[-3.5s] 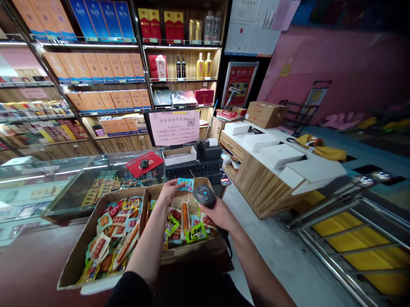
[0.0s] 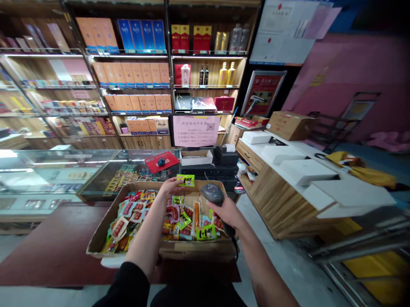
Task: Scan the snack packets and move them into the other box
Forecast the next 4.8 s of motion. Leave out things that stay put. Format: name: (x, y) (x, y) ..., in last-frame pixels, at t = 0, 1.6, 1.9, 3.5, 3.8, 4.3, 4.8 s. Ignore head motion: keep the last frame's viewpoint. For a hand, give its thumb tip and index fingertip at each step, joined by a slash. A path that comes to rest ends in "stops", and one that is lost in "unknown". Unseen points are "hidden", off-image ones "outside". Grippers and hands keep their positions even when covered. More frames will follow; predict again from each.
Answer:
black handheld barcode scanner: (214, 195) (219, 197) (220, 197) (212, 193) (204, 190) (205, 190) (232, 197)
long orange sausage packet: (197, 216) (197, 218) hidden (178, 177) (142, 184) (133, 188) (133, 188)
left hand: (186, 181)/(181, 180) (206, 205)/(199, 203) unknown
right hand: (207, 203)/(209, 201) (212, 203)/(215, 203) (213, 204)/(216, 203) (205, 200)/(208, 200) (197, 198)/(203, 203) (197, 198)/(202, 202) (222, 203)/(226, 206)

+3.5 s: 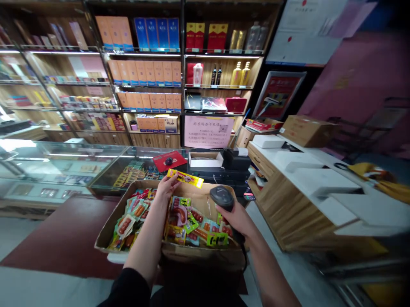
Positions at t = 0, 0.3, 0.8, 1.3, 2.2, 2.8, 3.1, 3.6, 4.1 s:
black handheld barcode scanner: (223, 199) (215, 194) (215, 195) (245, 205) (238, 204) (209, 198) (207, 196) (207, 196) (201, 195)
long orange sausage packet: (186, 178) (150, 182) (141, 186) stops
lime green snack packet: (225, 204) (225, 204) (225, 204) (225, 204) (217, 193) (190, 176) (189, 178) (181, 179) hidden
left hand: (179, 174)/(175, 173) (139, 177)/(135, 179) (159, 182)/(156, 181) (219, 194)/(215, 191) (210, 193)/(209, 192) (189, 178)/(183, 177) (188, 180)/(183, 177) (183, 180)/(178, 178) (135, 184)/(134, 187)
right hand: (215, 206)/(218, 206) (207, 203)/(212, 208) (207, 203)/(212, 208) (234, 211)/(237, 214) (230, 209)/(232, 210) (203, 205)/(204, 202) (201, 204)/(201, 199) (201, 204)/(202, 200) (195, 203)/(196, 201)

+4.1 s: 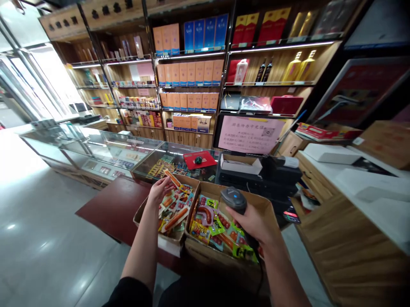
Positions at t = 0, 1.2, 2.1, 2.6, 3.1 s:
black handheld barcode scanner: (234, 200) (288, 234) (266, 224) (268, 226) (265, 224)
lime green snack packet: hidden (255, 232) (252, 201) (256, 209) hidden
left hand: (171, 176)/(170, 178) (245, 235)/(251, 228) (238, 195)/(231, 192) (233, 196)/(225, 194) (175, 190)/(172, 192)
right hand: (227, 207)/(228, 205) (276, 238)/(276, 233) (258, 232)/(256, 223) (261, 235)/(257, 225) (258, 237)/(255, 232)

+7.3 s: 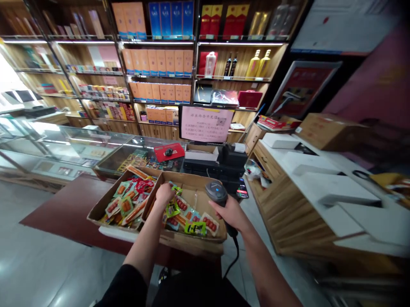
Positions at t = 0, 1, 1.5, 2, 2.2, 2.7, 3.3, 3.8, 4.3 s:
black handheld barcode scanner: (217, 194) (229, 208) (224, 207) (201, 197) (186, 193) (185, 192) (212, 202) (215, 205) (219, 207)
lime green snack packet: (176, 188) (202, 185) (201, 187) (165, 181) (125, 181) hidden hidden hidden hidden
lime green snack packet: (172, 209) (172, 209) (172, 209) (172, 209) (172, 209) (172, 209) (173, 206) (194, 187) (201, 185)
left hand: (176, 192)/(174, 189) (201, 184)/(197, 182) (200, 186)/(196, 183) (165, 180)/(161, 179) (132, 178)/(128, 178) (152, 178)/(150, 179) (173, 205)/(174, 199) (194, 184)/(190, 184) (201, 187)/(196, 183)
right hand: (209, 201)/(212, 201) (222, 217)/(221, 210) (218, 216)/(217, 208) (194, 207)/(195, 202) (178, 201)/(182, 200) (176, 198)/(181, 199) (202, 207)/(205, 206) (208, 211)/(210, 210) (212, 213)/(213, 209)

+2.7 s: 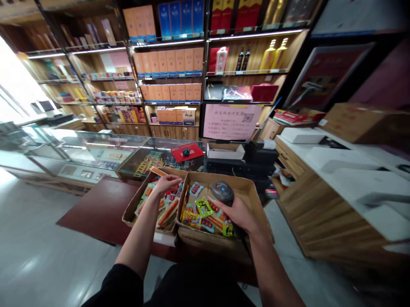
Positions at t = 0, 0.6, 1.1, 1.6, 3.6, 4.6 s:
black handheld barcode scanner: (223, 194) (254, 204) (257, 208) (263, 209) hidden (260, 206)
lime green snack packet: (204, 207) (205, 209) (225, 188) (233, 186) (166, 190) (166, 190)
blue snack packet: (196, 188) (196, 188) (196, 188) (196, 188) (201, 187) (230, 187)
left hand: (183, 180)/(180, 180) (204, 207)/(205, 200) (226, 185)/(220, 185) (236, 188)/(228, 184) (205, 191)/(203, 188) (234, 186)/(227, 184)
right hand: (215, 200)/(218, 201) (245, 210)/(246, 209) (251, 214)/(251, 213) (258, 217)/(256, 212) unknown

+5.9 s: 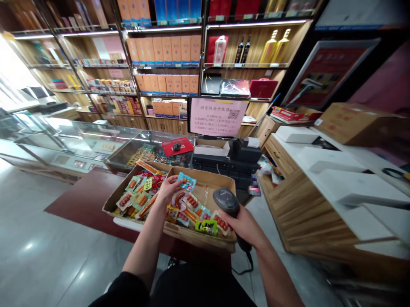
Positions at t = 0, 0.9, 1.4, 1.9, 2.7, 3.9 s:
black handheld barcode scanner: (227, 202) (224, 202) (223, 203) (230, 207) (235, 209) (230, 201)
blue snack packet: (186, 182) (135, 185) (135, 185) (135, 185) (135, 185) hidden
red curved sausage packet: (178, 199) (178, 198) (180, 196) (200, 185) (212, 186) (154, 178)
left hand: (184, 179)/(181, 178) (182, 195)/(179, 191) (180, 205)/(182, 196) (199, 190)/(194, 186) (210, 187)/(208, 184) (157, 182)/(154, 179)
right hand: (219, 210)/(220, 207) (216, 208)/(219, 206) (216, 210)/(217, 202) (223, 214)/(223, 205) (229, 217)/(229, 209) (222, 209)/(226, 211)

